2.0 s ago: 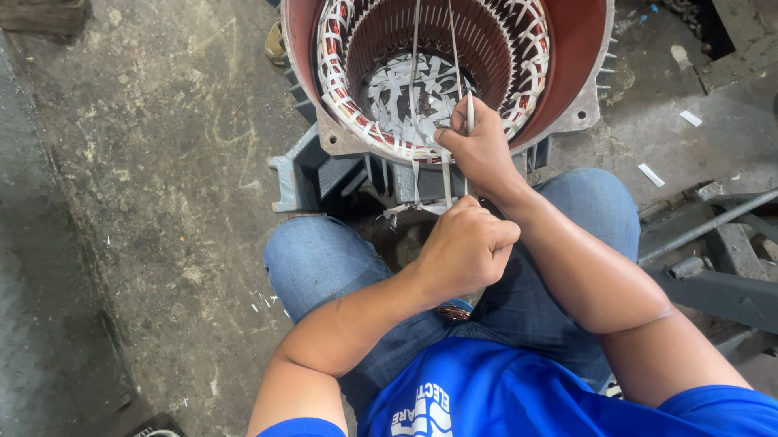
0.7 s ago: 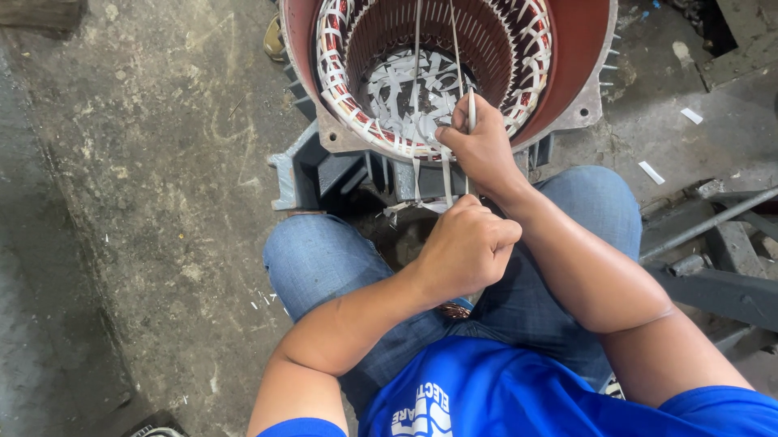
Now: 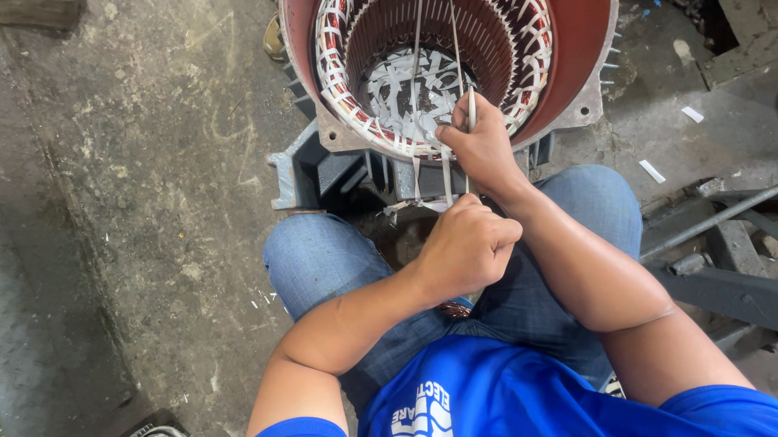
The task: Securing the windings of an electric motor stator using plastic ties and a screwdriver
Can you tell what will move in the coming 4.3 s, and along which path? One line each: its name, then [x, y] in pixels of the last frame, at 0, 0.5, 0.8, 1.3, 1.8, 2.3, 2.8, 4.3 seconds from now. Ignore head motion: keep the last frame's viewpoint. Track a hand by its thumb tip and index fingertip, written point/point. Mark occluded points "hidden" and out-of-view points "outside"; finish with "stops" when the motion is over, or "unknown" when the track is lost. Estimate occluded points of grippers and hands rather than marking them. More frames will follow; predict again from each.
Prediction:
white pointed lacing stick: [472, 121] [472, 121] [471, 121] [472, 121] [473, 121] [473, 121] [472, 121] [636, 104]
white lacing tape: [458, 70] [458, 71] [458, 71] [459, 72] [459, 71] [460, 73] [459, 74] [528, 109]
left hand: [507, 233]/[493, 253] [507, 232]/[493, 252] [507, 232]/[492, 253] [508, 233]/[493, 251] [509, 232]/[494, 252] [508, 231]/[493, 252] [509, 231]/[494, 252] [549, 232]/[561, 186]
right hand: [442, 130]/[458, 125] [442, 130]/[458, 125] [442, 129]/[458, 124] [442, 130]/[459, 124] [443, 130]/[460, 124] [445, 129]/[460, 125] [445, 130]/[460, 124] [613, 104]/[633, 88]

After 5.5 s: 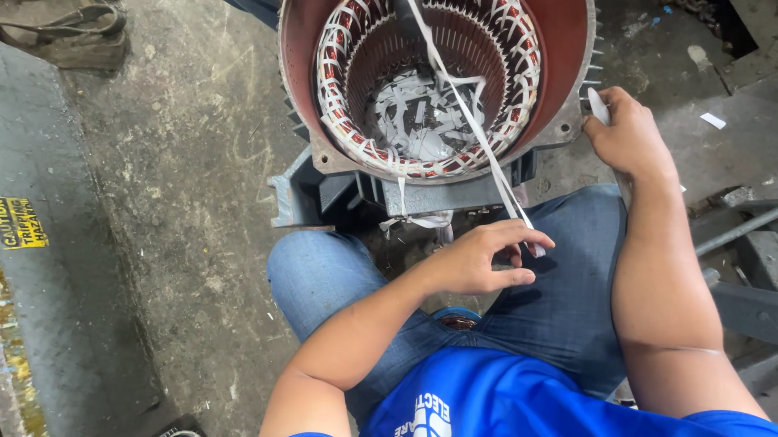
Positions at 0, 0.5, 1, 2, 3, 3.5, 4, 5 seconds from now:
white pointed lacing stick: [602, 115] [602, 117] [595, 115] [601, 118] [583, 107] [422, 89] [392, 287] [450, 376]
white lacing tape: [486, 148] [455, 100] [165, 31] outside [417, 12] [416, 44] [402, 202] [390, 209]
left hand: [533, 278]/[550, 250] [455, 228]/[456, 194] [28, 63]/[42, 72] [416, 17]/outside [448, 88]/[429, 71] [448, 172]/[424, 157] [433, 142]/[411, 150] [367, 212]/[368, 214]
right hand: [588, 120]/[592, 107] [589, 123]/[595, 108] [588, 122]/[587, 110] [580, 118]/[585, 108] [573, 120]/[576, 99] [426, 109]/[413, 79] [388, 297]/[375, 259] [449, 397]/[421, 391]

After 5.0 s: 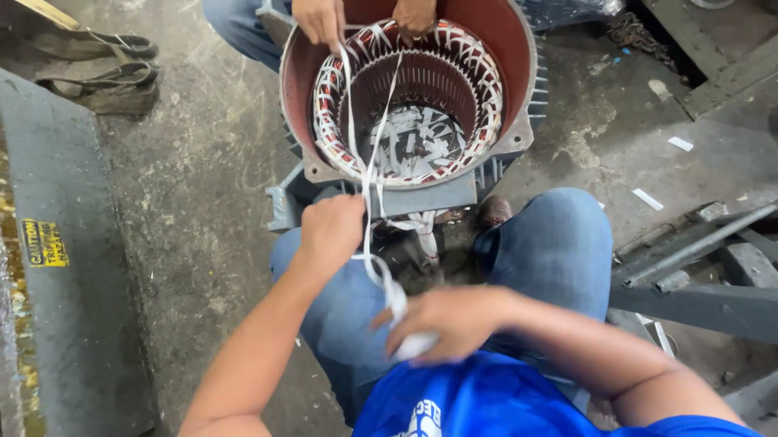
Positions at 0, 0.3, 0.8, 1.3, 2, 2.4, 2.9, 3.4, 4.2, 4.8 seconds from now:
white pointed lacing stick: [416, 346] [492, 267] [437, 149] [424, 131] [445, 155] [420, 150] [410, 153] [434, 142] [435, 152] [465, 172]
white lacing tape: [367, 206] [399, 182] [401, 182] [403, 109] [428, 177] [422, 204] [417, 209] [441, 204] [445, 215] [448, 107]
left hand: [350, 215]/[353, 218] [397, 228]/[399, 230] [400, 223]/[396, 231] [387, 69]/[381, 76] [425, 212]/[425, 228] [447, 255]/[426, 295] [454, 265]/[435, 293] [493, 263]/[468, 287] [497, 278]/[480, 300] [554, 261]/[530, 287]
right hand: [415, 364]/[390, 359] [464, 252]/[462, 233] [453, 163]/[456, 154] [423, 149]/[442, 129] [400, 133]/[416, 143] [411, 170]/[419, 162] [398, 165]/[405, 149] [410, 152]/[427, 144] [416, 165]/[426, 152] [437, 148]/[452, 140]

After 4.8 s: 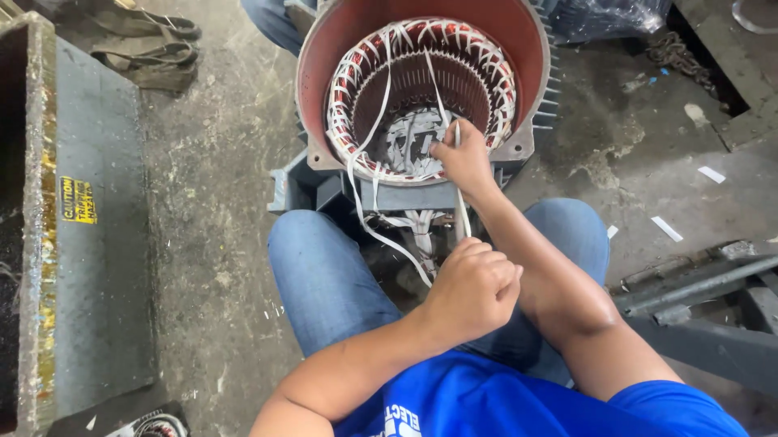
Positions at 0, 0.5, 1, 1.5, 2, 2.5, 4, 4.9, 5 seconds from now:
white pointed lacing stick: [459, 176] [475, 190] [480, 195] [492, 185] [479, 186] [478, 184] [479, 189] stops
white lacing tape: [441, 109] [456, 111] [460, 114] [471, 109] [455, 107] [450, 100] [455, 104] stops
left hand: [522, 271]/[496, 294] [551, 282]/[528, 291] [486, 395]/[703, 394] [646, 366]/[559, 237] [321, 116]/[301, 103] [317, 130]/[295, 132] [318, 133]/[304, 137] stops
right hand: [435, 149]/[449, 142] [461, 155]/[469, 148] [463, 160]/[474, 150] [469, 157]/[477, 146] [452, 152]/[473, 148] [457, 157]/[469, 150] [461, 160]/[470, 151] stops

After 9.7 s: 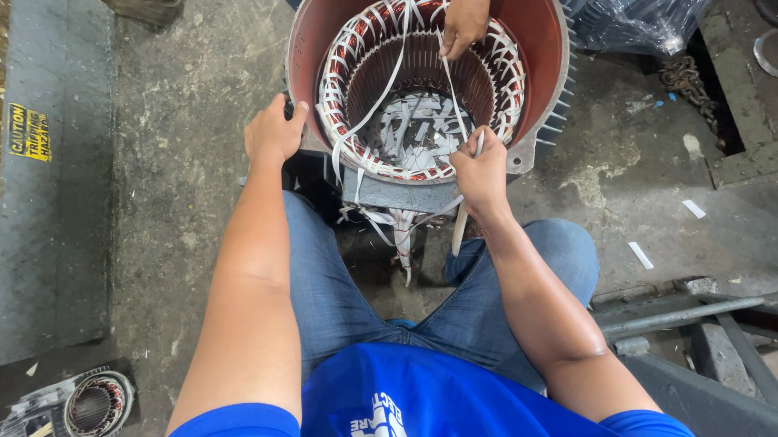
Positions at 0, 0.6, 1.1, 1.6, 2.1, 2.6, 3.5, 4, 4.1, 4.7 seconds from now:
white pointed lacing stick: [464, 204] [473, 186] [492, 226] [418, 313] [434, 293] [520, 255] [583, 208] [560, 228] [538, 222] [398, 135]
white lacing tape: [457, 104] [467, 100] [175, 70] [338, 132] [335, 204] [319, 71] [421, 51] [396, 159] [339, 171] [297, 208]
left hand: [303, 106]/[290, 106] [473, 81]/[474, 91] [194, 78]/[190, 70] [355, 174]/[357, 169] [319, 243]/[322, 252] [357, 87]/[360, 70] [431, 99]/[431, 93] [385, 277]/[364, 258] [325, 329]/[320, 296] [282, 338]/[265, 329]
right hand: [458, 162]/[471, 154] [483, 136]/[495, 114] [475, 187]/[488, 148] [401, 299]/[403, 279] [418, 284]/[420, 267] [507, 252]/[513, 233] [581, 203]/[576, 187] [552, 217]/[555, 205] [522, 217]/[528, 207] [375, 124]/[401, 118]

